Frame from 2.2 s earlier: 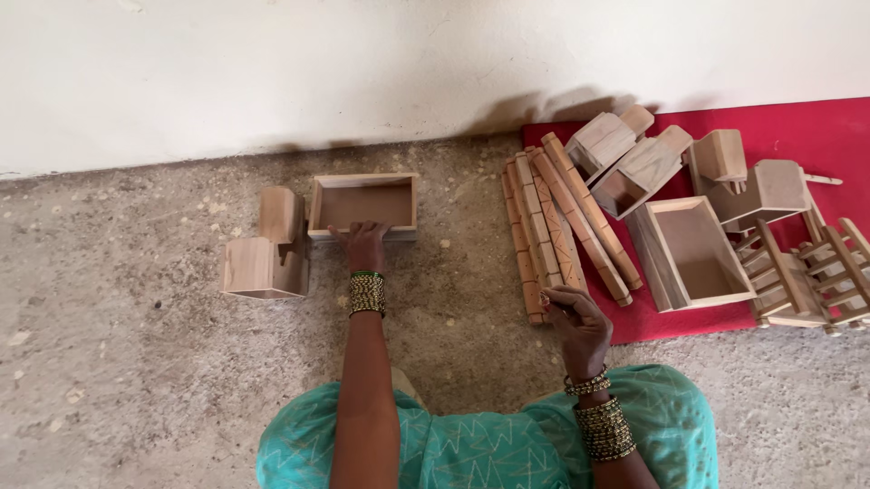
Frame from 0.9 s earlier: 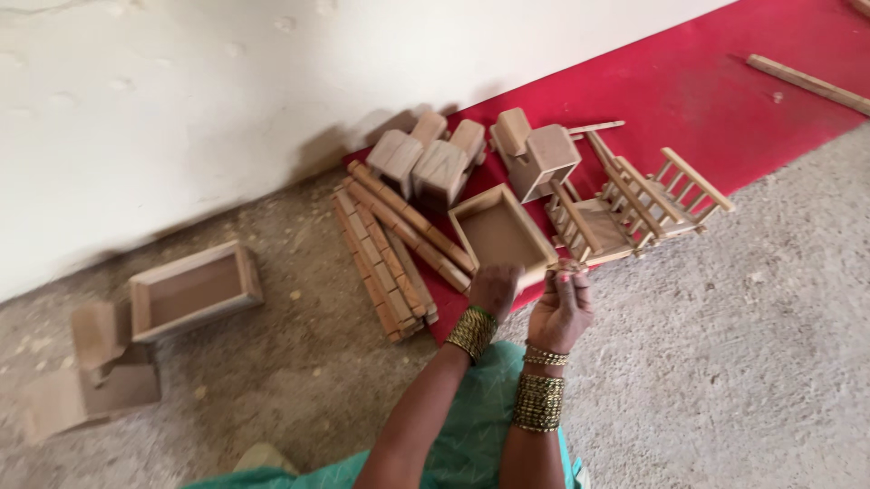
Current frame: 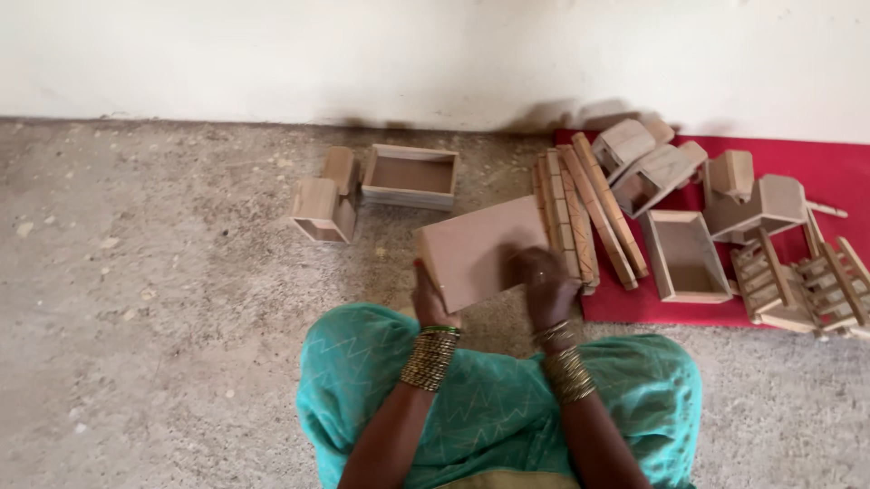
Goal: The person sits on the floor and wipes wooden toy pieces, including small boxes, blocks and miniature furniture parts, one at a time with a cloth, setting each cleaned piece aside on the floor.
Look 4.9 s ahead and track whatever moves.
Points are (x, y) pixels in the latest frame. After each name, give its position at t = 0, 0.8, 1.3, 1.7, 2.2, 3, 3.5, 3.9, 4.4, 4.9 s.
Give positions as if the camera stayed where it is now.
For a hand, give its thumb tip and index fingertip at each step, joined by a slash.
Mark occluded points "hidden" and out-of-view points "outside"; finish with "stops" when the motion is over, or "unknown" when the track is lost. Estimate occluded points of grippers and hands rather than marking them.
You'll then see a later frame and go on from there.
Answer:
open rectangular wooden tray: (484, 251) (511, 260) (520, 262) (490, 264) (492, 269) (481, 245) (517, 261) (493, 277) stops
small scrap of sandpaper: hidden (515, 246) (541, 241) hidden hidden hidden (590, 240) (583, 251) (520, 281) hidden
left hand: (415, 266)/(437, 261) (464, 261)/(461, 292) (480, 259)/(483, 286) (486, 263)/(495, 280) (487, 262)/(492, 273) (416, 273)/(439, 257) (447, 250)/(470, 250) (519, 316)/(518, 309) (514, 317)/(515, 315) (476, 297)/(455, 289)
right hand: (528, 258)/(522, 251) (524, 246)/(518, 243) (549, 245)/(547, 234) (513, 252)/(507, 247) (551, 230)/(549, 225) (518, 266)/(518, 262) (602, 251)/(602, 244) (593, 257)/(592, 248) (520, 280)/(517, 273) (486, 309)/(491, 309)

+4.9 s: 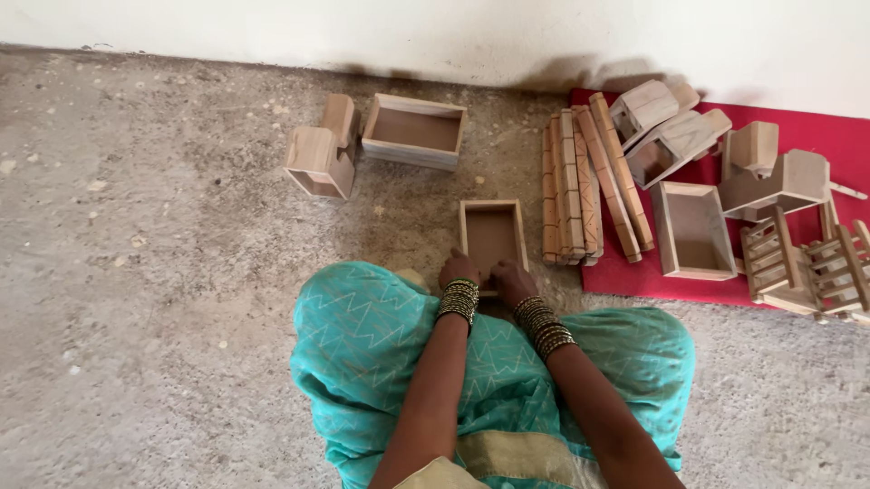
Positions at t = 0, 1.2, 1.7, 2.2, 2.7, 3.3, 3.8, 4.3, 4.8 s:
open rectangular wooden tray: (492, 242) (413, 118) (410, 121) (417, 120) stops
open rectangular wooden tray: (693, 231) (693, 231) (693, 231) (693, 231) (693, 231) (693, 231) (693, 231) (699, 222) (553, 217)
small scrap of sandpaper: hidden (556, 232) (549, 233) (548, 232) (530, 227) (556, 245) (718, 299) (726, 288) (631, 225)
left hand: (475, 261)/(454, 252) (427, 131)/(391, 154) (429, 139)/(386, 159) (442, 130)/(389, 163) (525, 196)/(540, 200) (543, 191)/(543, 212) (654, 298)/(674, 264) (664, 249)/(665, 241) (490, 191)/(500, 197)
right hand: (484, 274)/(489, 274) (558, 236)/(558, 230) (551, 238)/(551, 232) (549, 238)/(549, 232) (515, 240)/(513, 231) (557, 253)/(557, 242) (716, 302)/(727, 299) (721, 295)/(734, 290) (633, 233)/(636, 225)

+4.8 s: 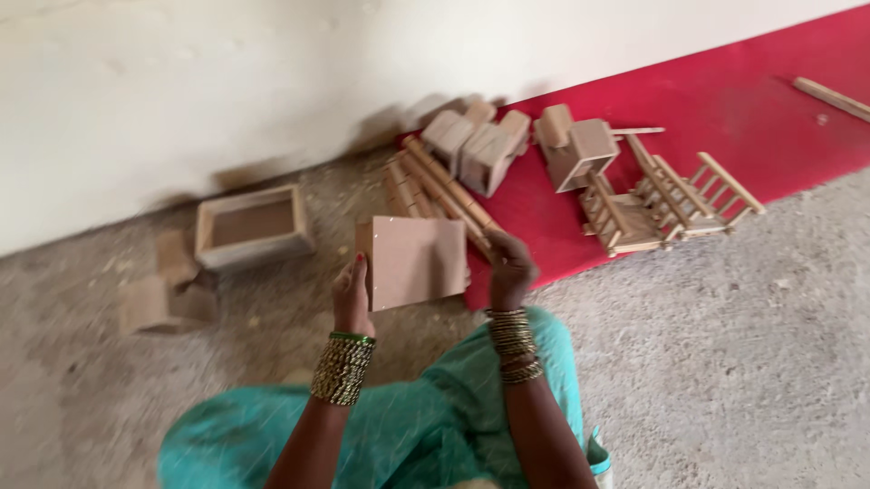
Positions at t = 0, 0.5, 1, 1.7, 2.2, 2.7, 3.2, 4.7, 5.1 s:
open rectangular wooden tray: (412, 261) (368, 307) (372, 306) (371, 306) (372, 308) (370, 307) (369, 310) (378, 310) (390, 310)
small scrap of sandpaper: (488, 235) (390, 305) (382, 311) (385, 317) (389, 316) (392, 315) (392, 316) (392, 304) (414, 294)
left hand: (358, 256)/(374, 256) (337, 294)/(353, 310) (343, 294)/(336, 295) (347, 293)/(341, 296) (348, 295)/(338, 296) (349, 295)/(339, 296) (348, 297)/(332, 297) (363, 299)/(347, 294) (361, 302)/(359, 300)
right hand: (493, 240)/(492, 233) (402, 306)/(394, 302) (394, 315)/(389, 298) (395, 314)/(392, 305) (399, 312)/(395, 304) (399, 312)/(398, 308) (398, 313)/(399, 310) (404, 299)/(399, 290) (422, 289)/(418, 281)

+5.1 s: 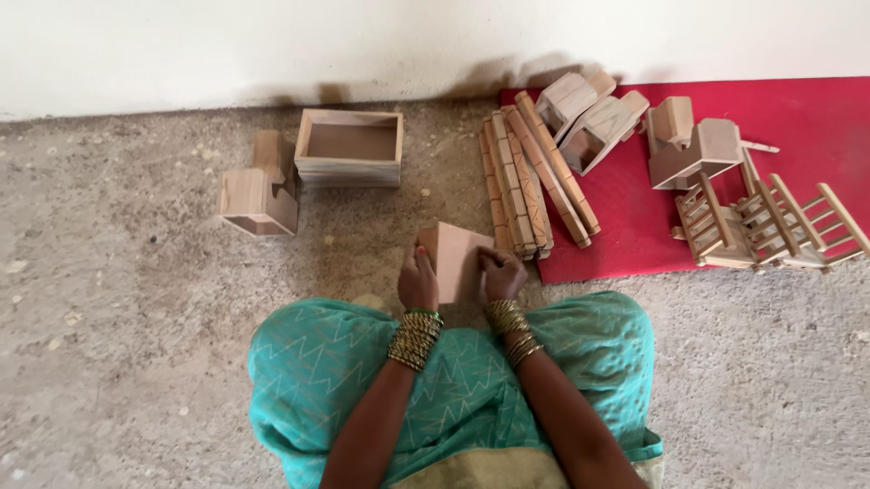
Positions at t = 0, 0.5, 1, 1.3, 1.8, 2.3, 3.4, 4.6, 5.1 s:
open rectangular wooden tray: (455, 262) (454, 260) (465, 267) (448, 265) (444, 275) (431, 232) (405, 230) (468, 218) (452, 214)
small scrap of sandpaper: (483, 253) (464, 256) (498, 250) (480, 250) (489, 261) hidden (662, 313) stops
left hand: (420, 248)/(415, 247) (422, 250)/(415, 241) (462, 260)/(448, 257) (437, 248)/(429, 255) (416, 257)/(416, 259) (418, 244)/(413, 248) (391, 237)/(384, 233) (438, 238)/(428, 217) (437, 235)/(421, 217)
right hand: (483, 251)/(481, 242) (471, 259)/(469, 249) (502, 251)/(499, 243) (483, 254)/(478, 246) (484, 258)/(480, 251) (449, 267)/(447, 261) outside (449, 239)/(446, 204) (435, 227)/(436, 196)

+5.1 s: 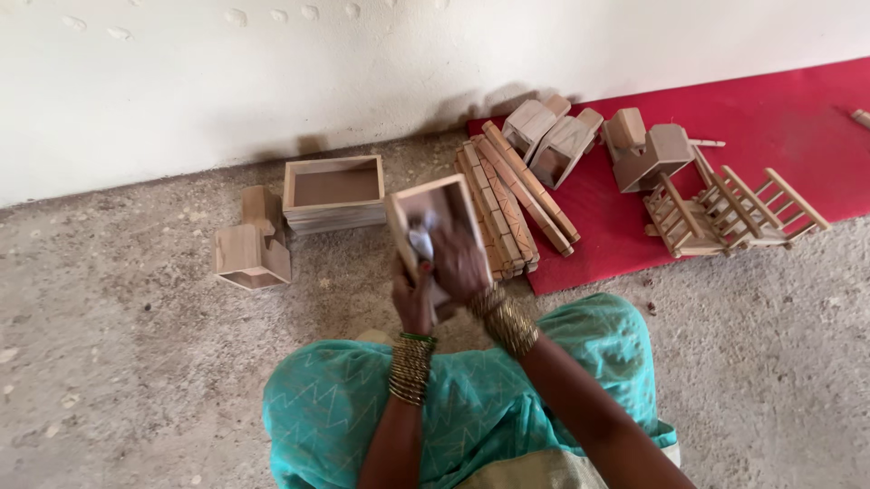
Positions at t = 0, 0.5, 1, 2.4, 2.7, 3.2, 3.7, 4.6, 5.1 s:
open rectangular wooden tray: (439, 242) (440, 236) (423, 243) (416, 251) (405, 245) (458, 272) (416, 271) (332, 192) (323, 195)
white wiping cloth: (423, 238) (433, 257) (437, 255) (457, 217) (473, 228) (438, 244) (480, 267) (497, 281) (485, 287)
left hand: (428, 264)/(410, 249) (418, 263)/(398, 244) (410, 268)/(383, 247) (403, 267)/(368, 251) (410, 265)/(352, 259) (427, 267)/(414, 260) (391, 265)/(391, 254) (319, 205)/(317, 227) (305, 209)/(301, 239)
right hand: (424, 256)/(421, 227) (426, 284)/(418, 260) (436, 242)/(431, 238) (445, 233)/(445, 230) (463, 250)/(470, 238) (446, 247)/(445, 217) (480, 290)/(472, 280) (511, 270)/(490, 266) (495, 284)/(479, 277)

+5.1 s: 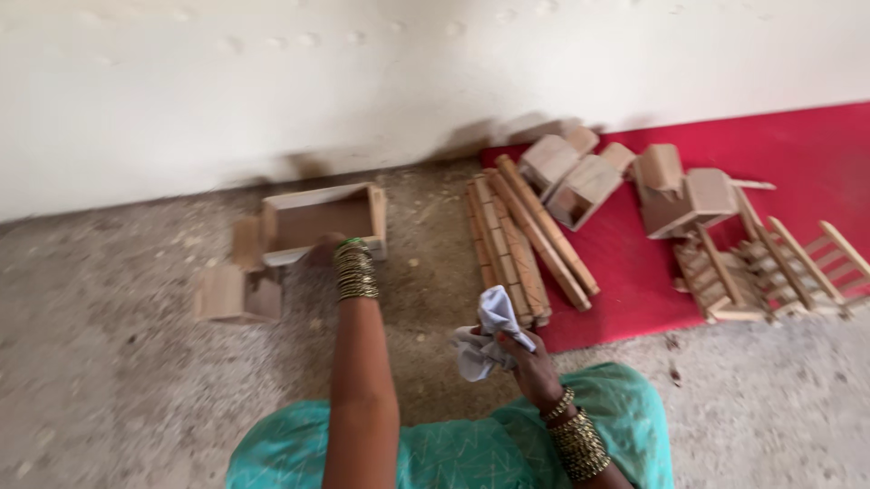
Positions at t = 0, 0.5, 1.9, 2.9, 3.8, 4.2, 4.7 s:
white wiping cloth: (489, 334) (587, 309) (686, 217) (610, 302) (494, 314) (414, 286) (442, 305)
wooden toy truck cab: (682, 193) (682, 193) (668, 197) (522, 254) (424, 310) (436, 317) (455, 308)
left hand: (308, 232)/(303, 261) (302, 223)/(302, 246) (351, 297)/(336, 292) (371, 280)/(373, 255) (369, 277)/(372, 275) (413, 292)/(408, 286) (403, 294)/(401, 276)
right hand: (501, 333)/(484, 321) (609, 301)/(601, 293) (712, 200)/(712, 212) (621, 264)/(601, 258) (502, 281)/(491, 286) (420, 295)/(415, 277) (435, 337)/(429, 309)

